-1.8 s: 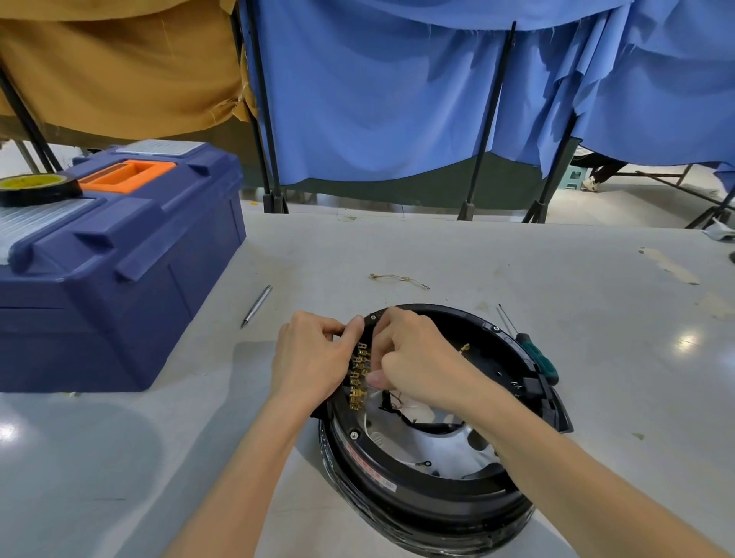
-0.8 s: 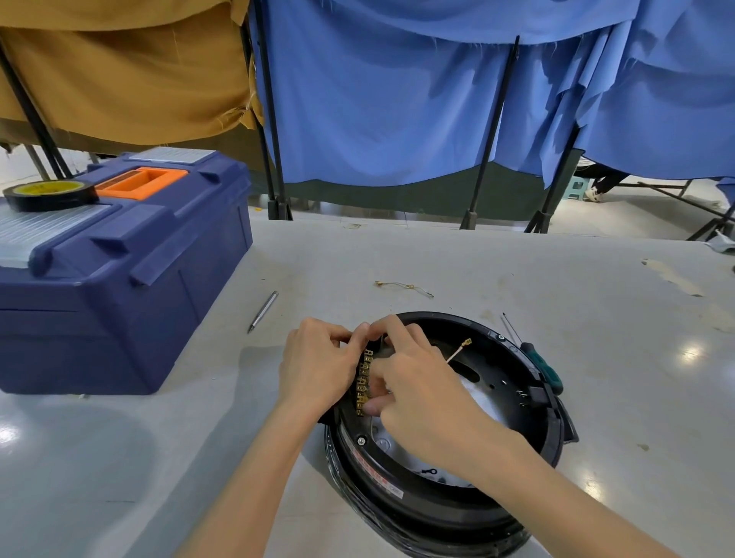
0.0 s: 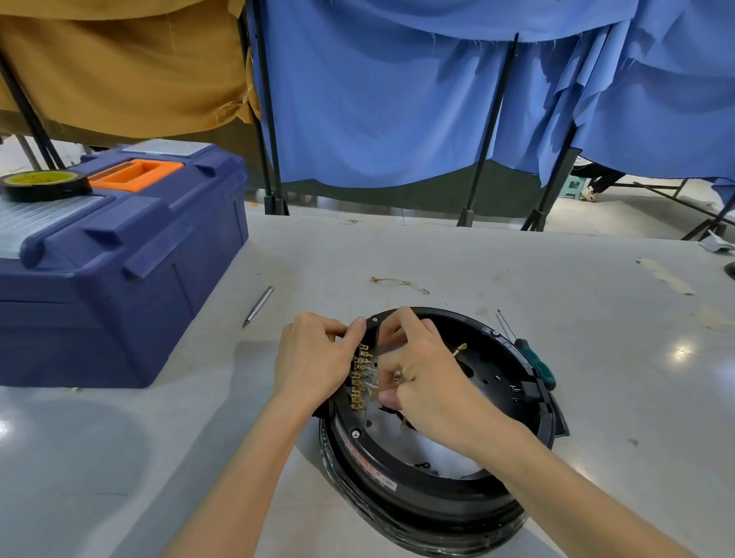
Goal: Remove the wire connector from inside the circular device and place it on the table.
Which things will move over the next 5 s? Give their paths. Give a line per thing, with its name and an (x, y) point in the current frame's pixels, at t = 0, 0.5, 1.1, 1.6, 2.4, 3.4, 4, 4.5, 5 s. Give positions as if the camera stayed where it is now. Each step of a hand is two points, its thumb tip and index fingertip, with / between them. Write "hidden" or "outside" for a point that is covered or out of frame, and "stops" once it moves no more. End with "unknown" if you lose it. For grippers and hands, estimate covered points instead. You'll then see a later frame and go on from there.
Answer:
round black device housing: (438, 428) (434, 414) (430, 391) (424, 375) (432, 392) (437, 414) stops
white wire with four brass terminals: hidden (434, 309) (416, 254) (347, 272) stops
left hand: (362, 315)/(354, 351) (366, 310)/(364, 337) (393, 263)/(398, 269) (335, 277)/(334, 283) (361, 261)/(368, 271) (358, 333)/(358, 328) (352, 333)/(357, 329) stops
right hand: (381, 398)/(390, 405) (425, 294)/(423, 302) (458, 232)/(438, 246) (420, 307)/(422, 325) (422, 305)/(424, 323) (373, 354)/(373, 358) (386, 351)/(390, 355) (391, 350)/(386, 356) (395, 349)/(387, 355)

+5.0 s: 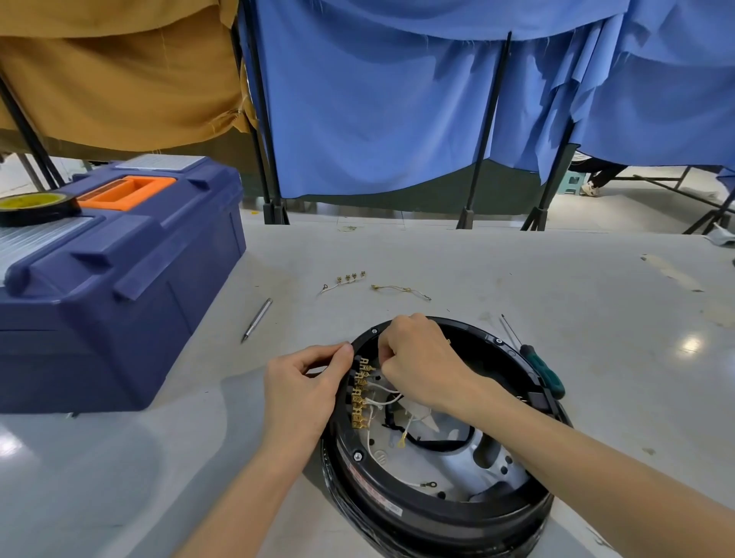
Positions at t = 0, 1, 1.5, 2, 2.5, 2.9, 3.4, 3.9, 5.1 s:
round black device housing: (442, 436) (440, 419) (431, 406) (418, 401) (419, 400) (425, 412) (441, 428) (442, 438) (442, 442)
short white wire connector: hidden (418, 323) (364, 277) (347, 292) stops
left hand: (351, 346)/(354, 345) (396, 296)/(401, 294) (345, 263)/(352, 268) (316, 269)/(320, 274) (311, 279)/(299, 258) (353, 315)/(368, 316) (359, 349)/(362, 336) (354, 350)/(357, 337) (351, 350)/(356, 338)
right hand: (397, 362)/(389, 369) (392, 314)/(401, 312) (421, 279)/(415, 288) (403, 324)/(394, 306) (406, 321)/(394, 305) (410, 325)/(395, 306) (372, 350)/(375, 353) (368, 381)/(367, 384) (384, 368)/(376, 382)

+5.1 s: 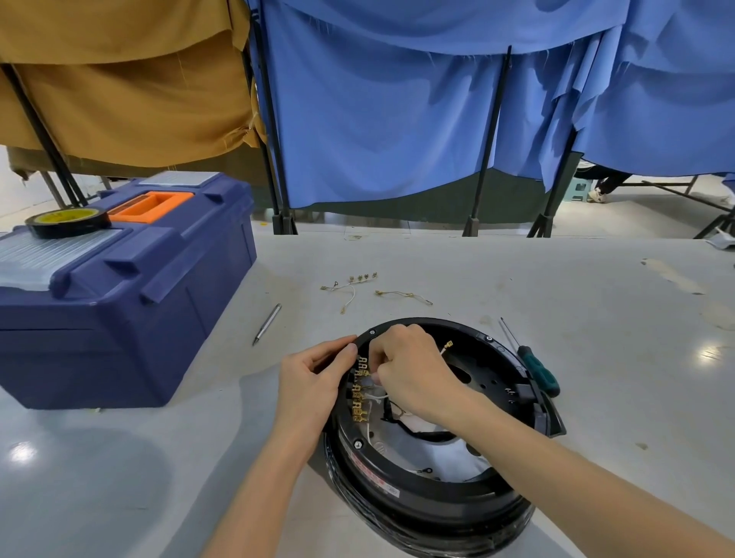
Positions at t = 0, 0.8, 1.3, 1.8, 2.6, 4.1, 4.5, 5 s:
round black device housing: (440, 435) (437, 421) (427, 408) (417, 397) (433, 420) (438, 433) stops
short white wire connector: hidden (392, 323) (344, 309) (339, 299) stops
left hand: (355, 349)/(359, 339) (400, 338)/(402, 334) (343, 301)/(344, 308) (335, 293)/(335, 300) (366, 344)/(366, 331) (359, 349)/(360, 332) stops
right hand: (385, 366)/(378, 378) (383, 318)/(386, 322) (419, 308)/(406, 309) (421, 311)/(405, 310) (374, 349)/(373, 348) (381, 390)/(383, 397) (381, 393)/(390, 396) (379, 397)/(384, 411)

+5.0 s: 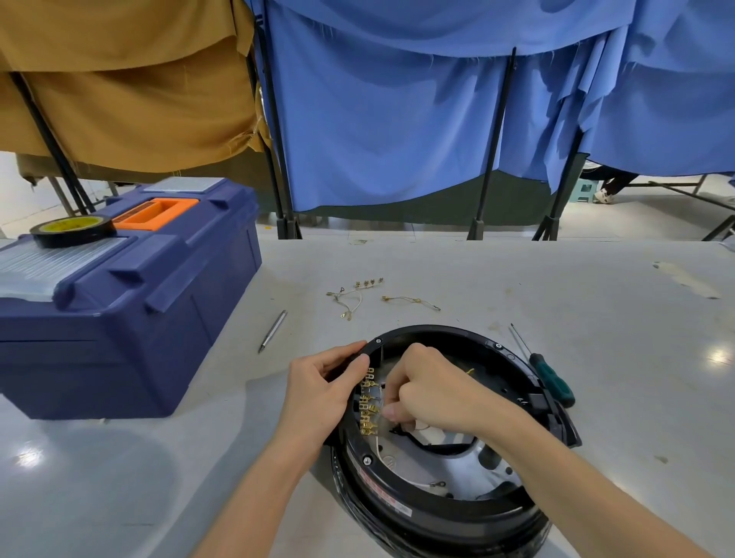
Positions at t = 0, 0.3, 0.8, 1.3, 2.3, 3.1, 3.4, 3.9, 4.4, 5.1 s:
round black device housing: (450, 446) (450, 446) (450, 446) (450, 445) (449, 444) (447, 446) (448, 447) (448, 436) (445, 418) (427, 395)
white wire with brass clips: hidden hidden hidden hidden hidden hidden hidden (398, 362) (398, 295) (328, 271)
left hand: (367, 359)/(368, 341) (367, 359)/(368, 341) (367, 359)/(367, 341) (366, 359)/(367, 341) (366, 359)/(367, 340) (365, 359)/(366, 341) (366, 359)/(367, 343) (374, 346)/(372, 332) (397, 307)/(399, 299) (326, 269)/(325, 273)
right hand: (389, 408)/(394, 424) (381, 408)/(386, 421) (378, 427)/(379, 412) (376, 415)/(385, 425) (383, 416)/(385, 423) (380, 419)/(384, 426) (387, 426)/(391, 431) (388, 375)/(394, 379) (401, 309)/(380, 308) (411, 313)/(399, 308)

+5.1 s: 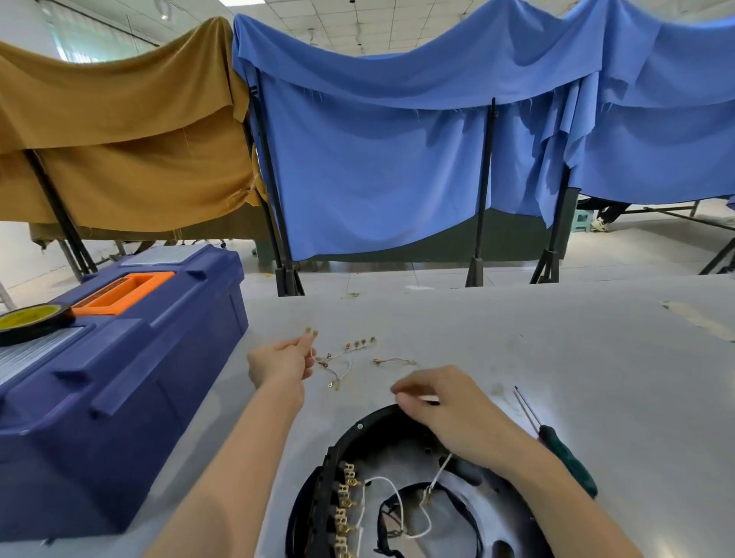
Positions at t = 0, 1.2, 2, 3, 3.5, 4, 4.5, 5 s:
round black device housing: (419, 497) (437, 537) (440, 546) outside stops
white wire with brass clips: (310, 339) (315, 378) stops
left hand: (308, 337)/(307, 341) (353, 440)/(364, 413) (350, 441)/(365, 420) (349, 441)/(359, 421) stops
right hand: (396, 392)/(384, 384) (363, 456)/(369, 459) (373, 455)/(373, 460) (379, 467)/(374, 467) (376, 462)/(371, 465) (378, 469)/(374, 464) (379, 463)/(375, 461) (382, 466)/(377, 469)

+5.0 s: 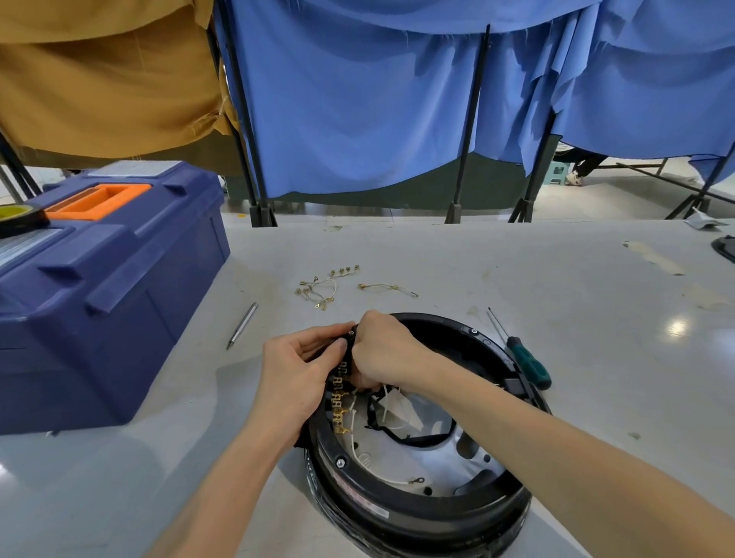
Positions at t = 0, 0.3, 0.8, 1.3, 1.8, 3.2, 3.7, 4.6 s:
right hand: (370, 365)/(367, 365) (374, 371)/(368, 383) (347, 389)/(352, 391) (360, 369)/(363, 369) (365, 381)/(364, 375) (342, 415)/(346, 409) (357, 382)/(347, 363) (352, 377)/(349, 372)

